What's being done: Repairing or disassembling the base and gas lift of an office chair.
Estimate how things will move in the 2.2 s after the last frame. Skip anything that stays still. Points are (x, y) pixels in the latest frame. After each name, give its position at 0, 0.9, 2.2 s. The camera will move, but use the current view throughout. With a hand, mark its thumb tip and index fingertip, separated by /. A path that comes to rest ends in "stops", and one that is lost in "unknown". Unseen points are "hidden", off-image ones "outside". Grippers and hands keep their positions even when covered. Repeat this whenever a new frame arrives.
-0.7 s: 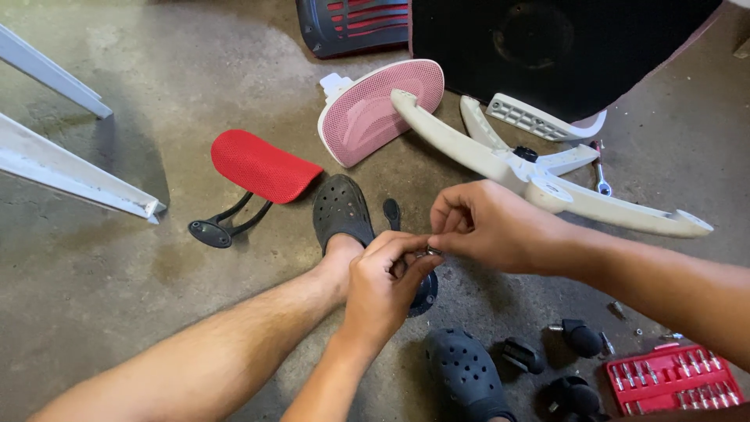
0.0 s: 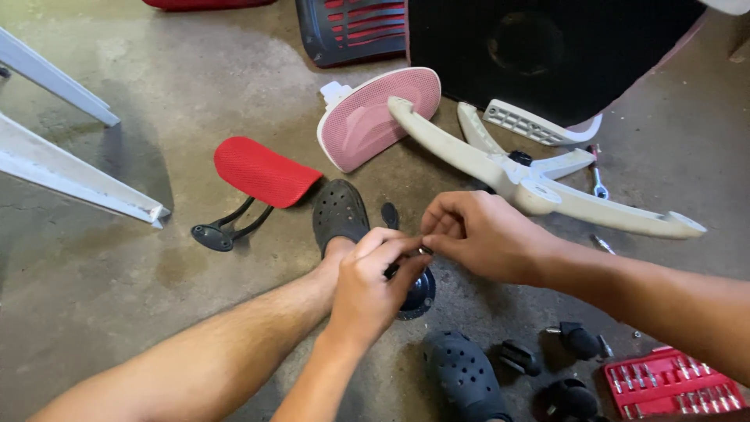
small metal retaining clip: (424, 249) (439, 242) hidden
left hand: (428, 262)/(420, 244) (434, 256)/(428, 233) (506, 223)/(489, 187)
right hand: (427, 242)/(434, 238) (450, 231)/(437, 234) (545, 269)/(545, 267)

